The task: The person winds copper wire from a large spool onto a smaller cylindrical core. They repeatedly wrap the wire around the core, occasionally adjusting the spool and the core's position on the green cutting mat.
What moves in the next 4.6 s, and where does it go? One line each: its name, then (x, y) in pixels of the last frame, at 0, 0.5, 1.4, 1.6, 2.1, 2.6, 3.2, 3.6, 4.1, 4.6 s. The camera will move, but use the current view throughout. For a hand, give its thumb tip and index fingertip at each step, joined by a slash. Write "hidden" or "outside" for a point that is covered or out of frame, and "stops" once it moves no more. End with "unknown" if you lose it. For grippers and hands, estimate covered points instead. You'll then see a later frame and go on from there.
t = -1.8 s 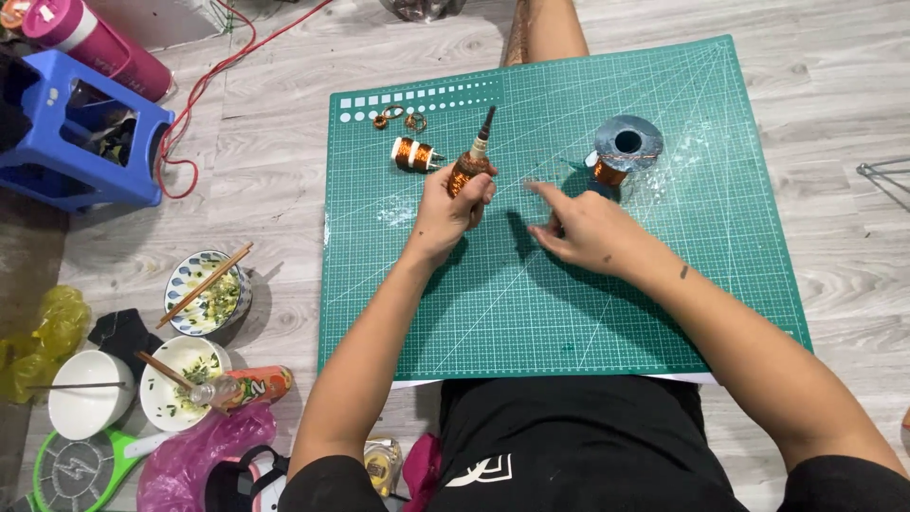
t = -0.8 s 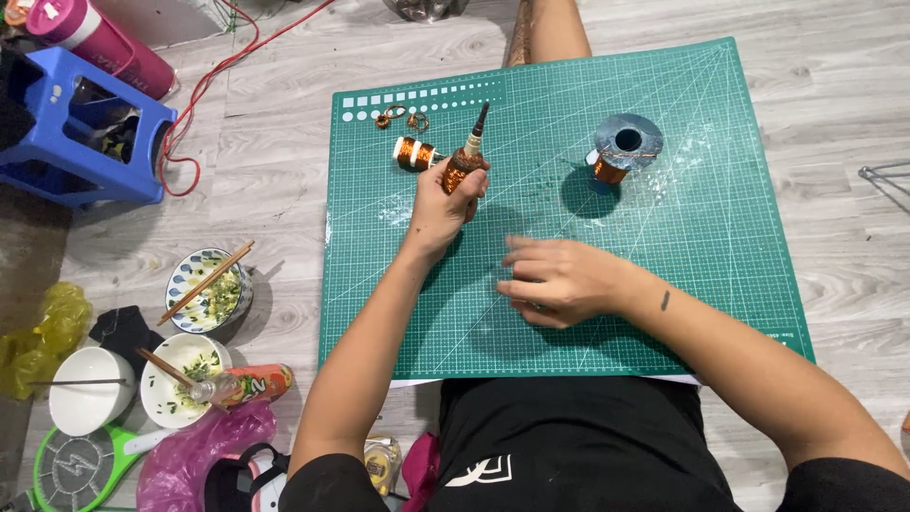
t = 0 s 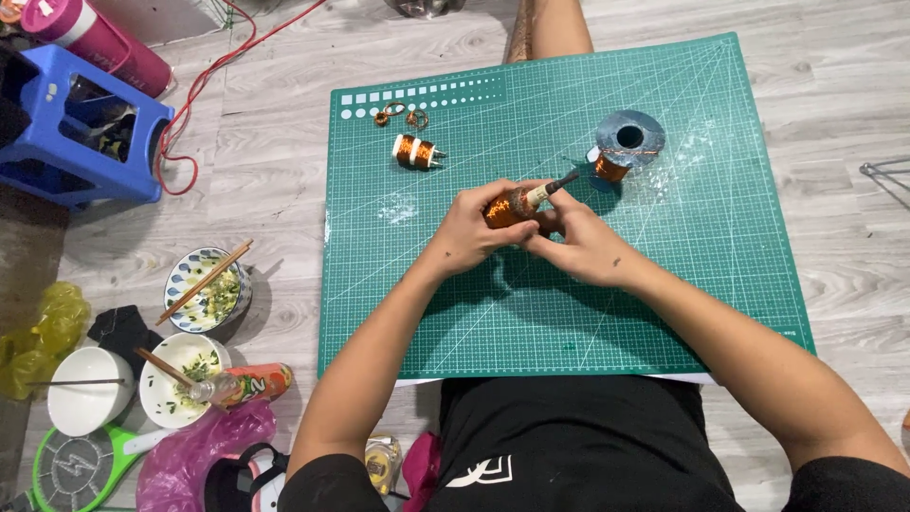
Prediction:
copper-wound core with dark metal tip: (516, 206) (531, 243) (515, 223) (538, 266) (498, 190) (537, 258) (500, 207) (541, 245) (507, 184) (527, 237)
left hand: (542, 229)/(536, 202) (533, 266)/(521, 213) (495, 227)/(503, 191) (513, 260)/(527, 228) (482, 188)/(481, 164) (518, 250)/(518, 226) (481, 207)/(485, 174) (520, 245)/(520, 215) (491, 197)/(484, 171) (500, 238)/(508, 200)
right hand: (527, 239)/(512, 191) (552, 214)/(554, 215) (533, 236)/(549, 238) (545, 208)/(543, 212) (526, 248)/(529, 247) (551, 192)/(556, 192) (535, 221)/(527, 217) (552, 198)/(556, 201) (526, 243)/(540, 250) (539, 208)/(544, 205)

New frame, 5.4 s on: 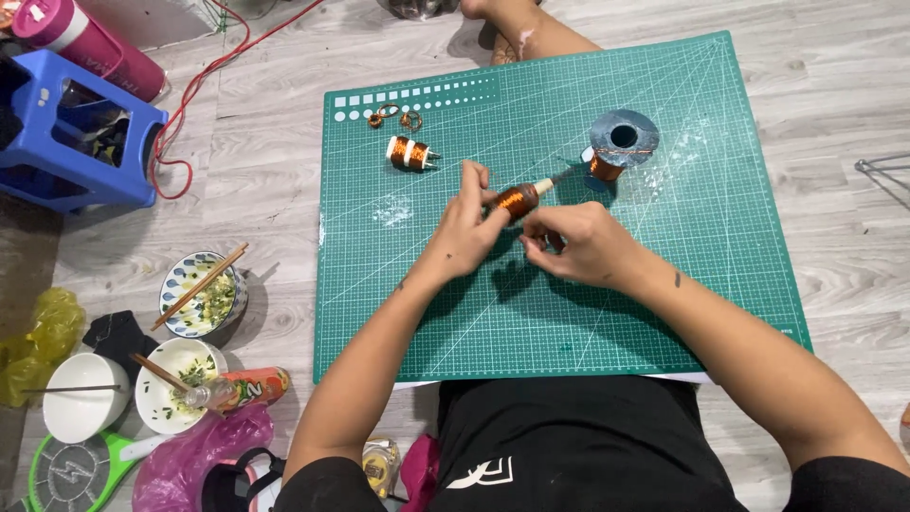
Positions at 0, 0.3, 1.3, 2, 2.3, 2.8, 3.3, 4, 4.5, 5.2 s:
copper-wound core with dark metal tip: (518, 201) (504, 198) (526, 214) (486, 175) (477, 172) (459, 164) (443, 156) (352, 136) (353, 138) (366, 137)
large blue spool of copper wire: (617, 148) (617, 148) (617, 148) (593, 181) (603, 173) (605, 165) (621, 160) (638, 145) (641, 136) (666, 117)
left hand: (501, 211)/(492, 186) (485, 210)/(477, 178) (511, 222)/(503, 201) (504, 185)/(499, 187) (498, 178)/(491, 186) (477, 165)/(475, 177) (461, 159)/(459, 173) (370, 128)/(376, 139) (371, 130)/(378, 140) (388, 130)/(390, 143)
right hand: (526, 239)/(529, 235) (530, 226)/(529, 226) (535, 232)/(536, 228) (589, 176)/(571, 184) (634, 160)/(617, 171) (616, 150)/(624, 169) (624, 137)/(623, 155) (647, 122)/(648, 143) (643, 118)/(644, 118) (686, 106)/(677, 123)

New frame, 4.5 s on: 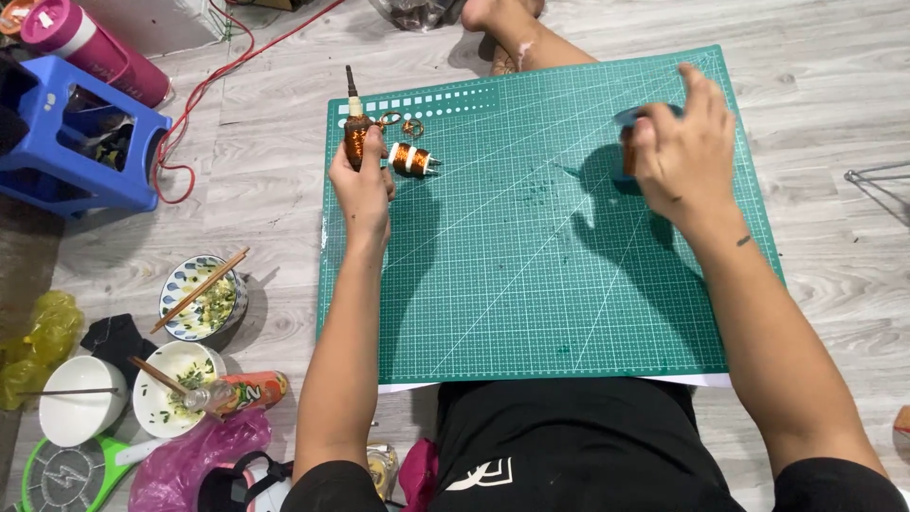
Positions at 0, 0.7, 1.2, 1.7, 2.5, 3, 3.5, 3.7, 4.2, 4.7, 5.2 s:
copper-wound core with dark metal tip: (357, 137) (370, 136) (393, 141) (410, 143) (417, 147) (414, 145) (429, 151) (475, 172) (504, 199) (550, 268) (502, 190)
large blue spool of copper wire: (640, 139) (664, 121) stops
left hand: (375, 129)/(381, 140) (391, 130)/(393, 143) (408, 135)/(412, 153) (429, 147)/(429, 149) (434, 146)/(435, 157) (432, 144)/(433, 155) (449, 150)/(449, 150) (496, 179)/(491, 167) (526, 222)/(517, 174) (546, 290)/(536, 237) (517, 206)/(486, 174)
right hand: (643, 122)/(643, 122) (684, 111)/(675, 128) (562, 204)/(553, 165) (682, 129)/(694, 141) (603, 160)/(579, 157) (527, 253)/(538, 251) (518, 243)/(508, 229) (532, 208)/(548, 191) (532, 212)/(534, 209) (561, 194)/(561, 192) (550, 224)/(554, 222)

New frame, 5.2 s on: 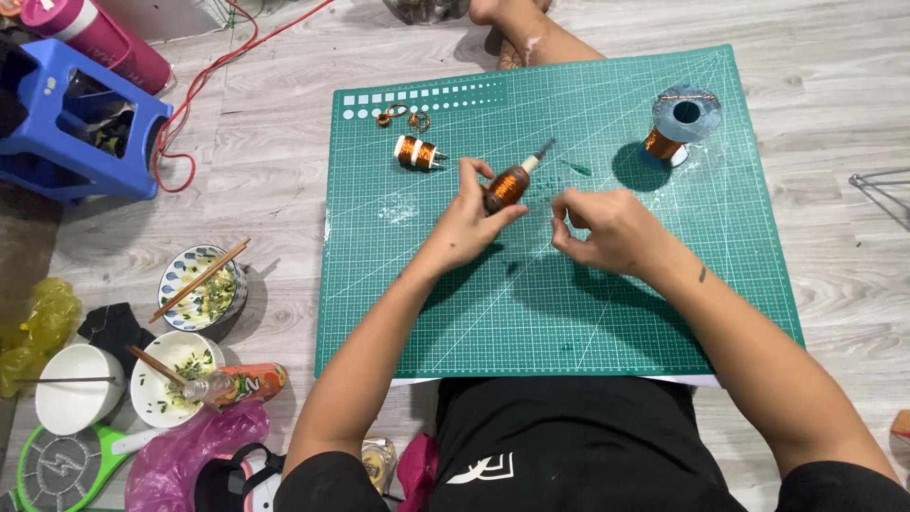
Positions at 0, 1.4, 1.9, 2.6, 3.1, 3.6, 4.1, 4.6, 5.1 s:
copper-wound core with dark metal tip: (508, 186) (517, 198) (528, 202) (544, 186) (546, 183) (544, 186) (539, 194) (539, 192) (504, 170)
left hand: (522, 203)/(492, 170) (524, 227)/(502, 177) (524, 227)/(507, 182) (537, 207)/(518, 178) (526, 208)/(523, 166) (534, 215)/(529, 167) (537, 215)/(540, 160) (533, 217)/(526, 171) (526, 186)/(502, 157)
right hand: (555, 221)/(560, 219) (542, 234)/(550, 232) (546, 211)/(552, 211) (556, 203)/(558, 165) (552, 197)/(550, 160) (556, 194)/(544, 178) (547, 201)/(541, 183) (543, 209)/(542, 179) (545, 202)/(539, 196)

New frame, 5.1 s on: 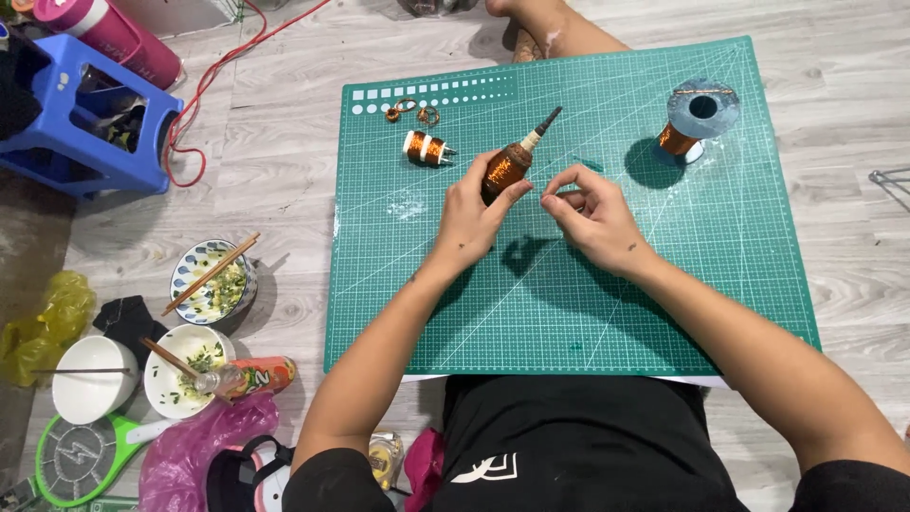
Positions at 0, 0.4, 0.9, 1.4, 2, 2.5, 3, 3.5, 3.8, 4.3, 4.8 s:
copper-wound core with dark metal tip: (509, 166) (524, 190) (551, 240) (517, 178) (543, 241) (521, 185) (534, 254) (514, 188) (506, 207) (525, 211) (520, 189)
left hand: (532, 183)/(508, 153) (541, 211)/(526, 175) (544, 262)/(537, 225) (528, 194)/(506, 166) (544, 261)/(544, 225) (530, 205)/(511, 175) (534, 275)/(530, 248) (524, 202)/(505, 178) (525, 226)/(515, 198) (529, 231)/(515, 203) (547, 205)/(532, 184)
right hand: (551, 198)/(545, 192) (556, 192)/(553, 191) (575, 188)/(579, 187) (554, 218)/(560, 222) (566, 197)/(567, 195) (552, 214)/(553, 213) (563, 198)/(558, 195) (545, 219)/(551, 222) (562, 201)/(561, 197) (547, 210)/(550, 206) (555, 212)/(558, 205)

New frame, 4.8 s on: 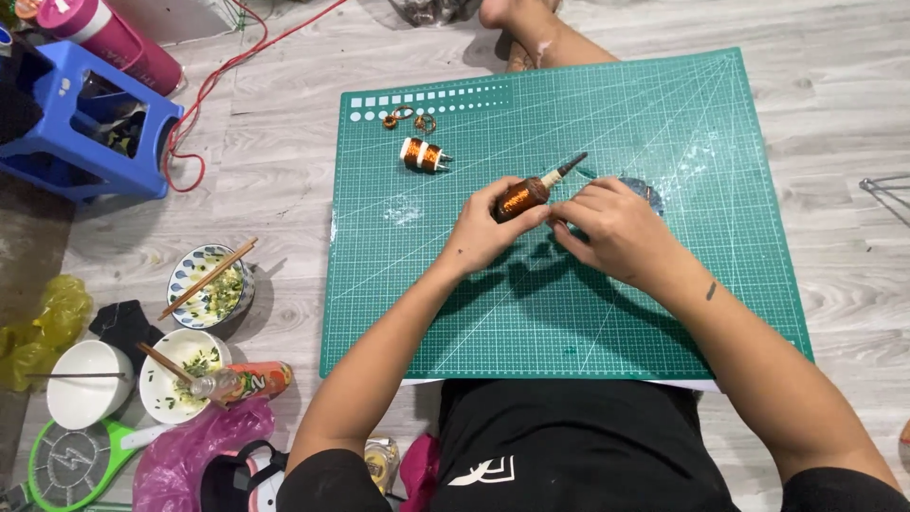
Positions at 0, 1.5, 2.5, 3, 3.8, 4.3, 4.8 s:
copper-wound core with dark metal tip: (522, 198) (467, 168) (514, 199) (535, 237) (527, 202) (543, 253) (530, 203)
large blue spool of copper wire: (637, 201) (630, 174) (647, 159) stops
left hand: (548, 214)/(534, 193) (493, 171)/(486, 178) (541, 210)/(531, 198) (552, 257)/(535, 245) (544, 222)/(534, 222) (539, 259)/(547, 265) (532, 209)/(524, 229)
right hand: (557, 221)/(559, 215) (653, 148)/(661, 175) (557, 220)/(552, 184) (565, 219)/(565, 219) (562, 224)/(563, 225) (566, 215)/(564, 212) (554, 240)/(559, 238)

